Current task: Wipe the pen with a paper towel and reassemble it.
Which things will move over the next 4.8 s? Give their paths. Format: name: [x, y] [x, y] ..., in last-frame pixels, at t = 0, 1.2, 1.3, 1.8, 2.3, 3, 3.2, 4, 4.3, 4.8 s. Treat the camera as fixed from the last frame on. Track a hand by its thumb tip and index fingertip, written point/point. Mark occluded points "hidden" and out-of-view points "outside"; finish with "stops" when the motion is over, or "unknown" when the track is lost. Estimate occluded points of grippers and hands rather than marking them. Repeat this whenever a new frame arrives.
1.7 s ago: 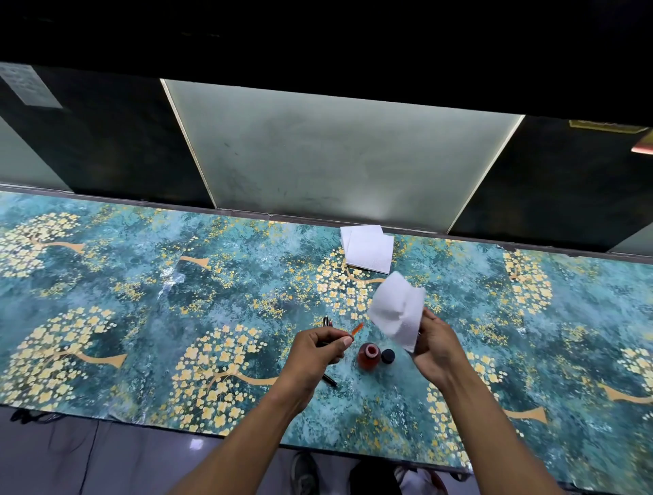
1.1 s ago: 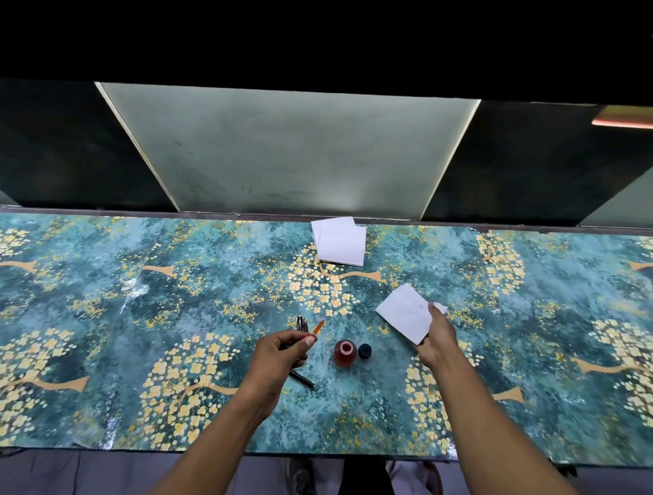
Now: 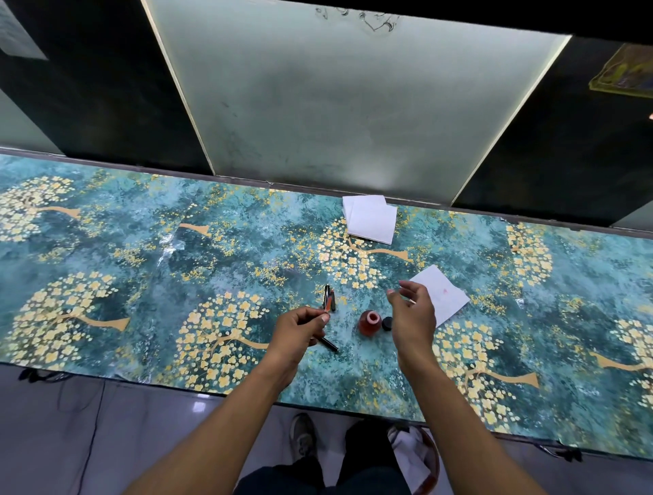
red pen ink cartridge: [328, 308] [293, 290] [300, 288] [325, 290] [317, 299] hidden hidden hidden hidden hidden
black pen barrel: [326, 343] [314, 317] [318, 313] [339, 323] [322, 320] [291, 327] [289, 329] [315, 312] [322, 317] [320, 324]
black pen nib section: [333, 301] [333, 301] [333, 301] hidden hidden [333, 292] [333, 290] [332, 283] [338, 288] [336, 297]
left hand: [325, 318]/[327, 320] [300, 298]/[300, 299] [307, 296]/[307, 295] [332, 304]/[332, 298] [319, 307]/[318, 302] [295, 315]/[302, 307] [293, 317]/[299, 309] [319, 302]/[320, 299] [328, 306]/[328, 303] [329, 312]/[327, 309]
right hand: [391, 289]/[398, 285] [313, 322]/[315, 316] [318, 319]/[319, 312] [334, 315]/[333, 308] [331, 312]/[331, 301] [337, 293]/[337, 290] [338, 297]/[338, 292] [340, 274]/[338, 272] [348, 279]/[346, 278] [345, 288]/[345, 288]

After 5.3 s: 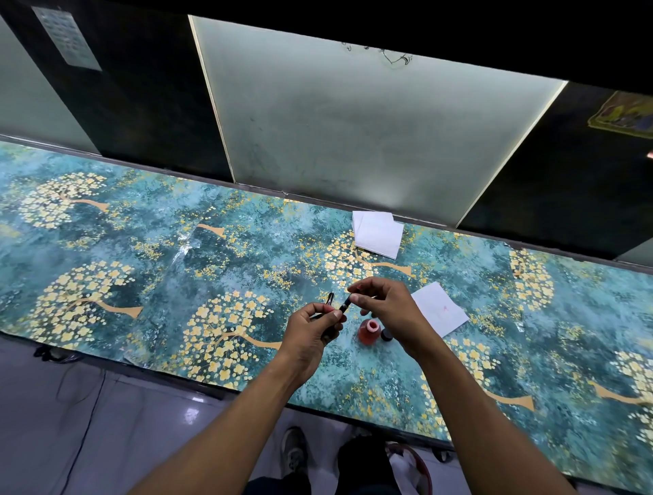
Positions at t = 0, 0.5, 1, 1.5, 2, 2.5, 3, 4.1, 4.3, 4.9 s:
black pen barrel: [330, 327] [331, 327] [332, 323] [334, 317] [330, 319] [327, 321] [313, 319] [304, 310] [299, 308] [270, 321]
black pen nib section: [346, 304] [347, 305] [347, 302] [348, 297] [345, 298] [341, 299] [326, 290] [316, 285] [311, 282] [279, 291]
left hand: [339, 315]/[334, 314] [343, 314]/[339, 314] [344, 310]/[341, 310] [344, 305]/[341, 305] [341, 307]/[338, 306] [336, 308]/[334, 308] [320, 306]/[321, 301] [313, 298]/[313, 293] [306, 296]/[306, 292] [272, 310]/[276, 304]
right hand: [352, 296]/[351, 294] [351, 298]/[351, 294] [349, 293]/[351, 292] [351, 288]/[351, 285] [349, 291]/[346, 288] [339, 291]/[349, 299] [316, 285]/[332, 292] [313, 277]/[318, 283] [316, 265]/[313, 276] [327, 298]/[324, 294]

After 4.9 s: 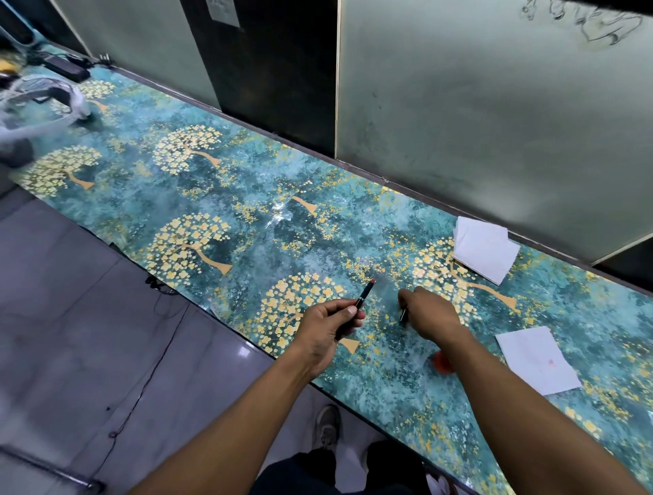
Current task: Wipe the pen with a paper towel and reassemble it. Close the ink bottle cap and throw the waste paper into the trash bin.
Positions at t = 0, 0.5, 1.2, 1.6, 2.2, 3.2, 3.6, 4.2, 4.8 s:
black pen barrel: [348, 322] [366, 318] [394, 322] [398, 329] [406, 353] [398, 336] [391, 342] stops
black pen nib section: [364, 294] [389, 291] [427, 303] hidden hidden hidden hidden hidden hidden
black pen cap with silver clip: [404, 314] [417, 275] [447, 290] [432, 298] [429, 316] [410, 315] stops
black ink bottle cap: [471, 374] [471, 374] [471, 374] [471, 374] [471, 374] [477, 364] [492, 358] [461, 357] [461, 360]
left hand: [353, 313]/[358, 306] [376, 311]/[372, 307] [404, 320]/[402, 316] [413, 322]/[411, 318] [421, 340]/[419, 336] [422, 343]/[414, 331] [451, 374]/[454, 349] stops
right hand: [408, 311]/[407, 306] [424, 282]/[417, 276] [461, 286]/[454, 289] [433, 294]/[433, 300] [441, 303]/[440, 311] [469, 370]/[472, 361] [484, 366]/[483, 350] [460, 365]/[458, 354] [459, 369]/[462, 352]

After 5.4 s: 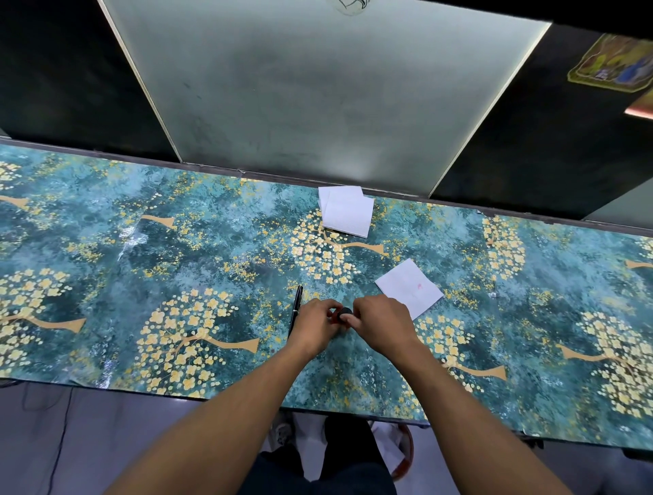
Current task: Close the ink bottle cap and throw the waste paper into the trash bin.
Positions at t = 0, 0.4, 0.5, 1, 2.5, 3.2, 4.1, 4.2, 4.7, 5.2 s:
white paper towel with red ink spot: [409, 289] [409, 289] [409, 289] [409, 289] [409, 289] [409, 289] [408, 290] [406, 290] [430, 311] [463, 406]
left hand: [346, 329]/[344, 310] [344, 328]/[344, 310] [343, 327]/[343, 310] [341, 327]/[341, 309] [341, 337]/[327, 311] [367, 388]/[346, 359] [413, 337]/[398, 309] [413, 337]/[397, 309] [418, 345]/[403, 317] [437, 439]/[419, 397]
right hand: [344, 313]/[355, 309] [344, 315]/[352, 307] [343, 318]/[344, 300] [341, 316]/[347, 306] [352, 334]/[363, 319] [399, 365]/[411, 354] [413, 302]/[438, 292] [412, 301]/[433, 292] [434, 326]/[444, 316] [471, 425]/[478, 411]

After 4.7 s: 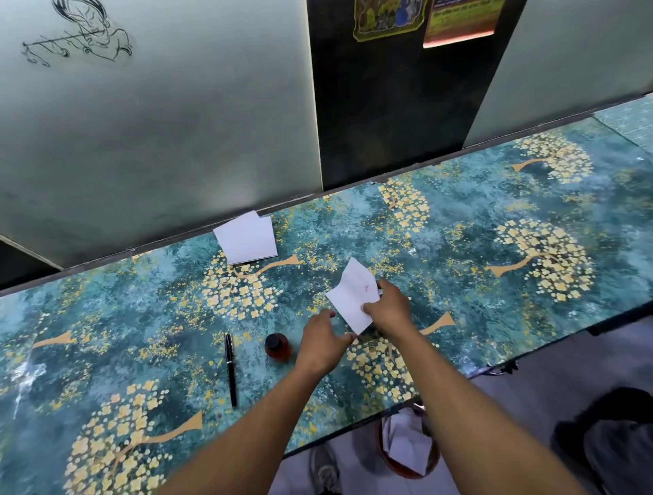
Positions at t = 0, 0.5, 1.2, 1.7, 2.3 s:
white paper towel with red ink spot: [355, 295] [412, 369] [439, 463] [423, 453] [410, 443]
left hand: [354, 333]/[334, 313] [402, 418]/[373, 385] [418, 481]/[399, 449] [402, 466]/[390, 440] [391, 461]/[385, 443]
right hand: [365, 307]/[371, 293] [427, 387]/[432, 368] [455, 475]/[460, 451] [439, 460]/[444, 450] [419, 449]/[422, 436]

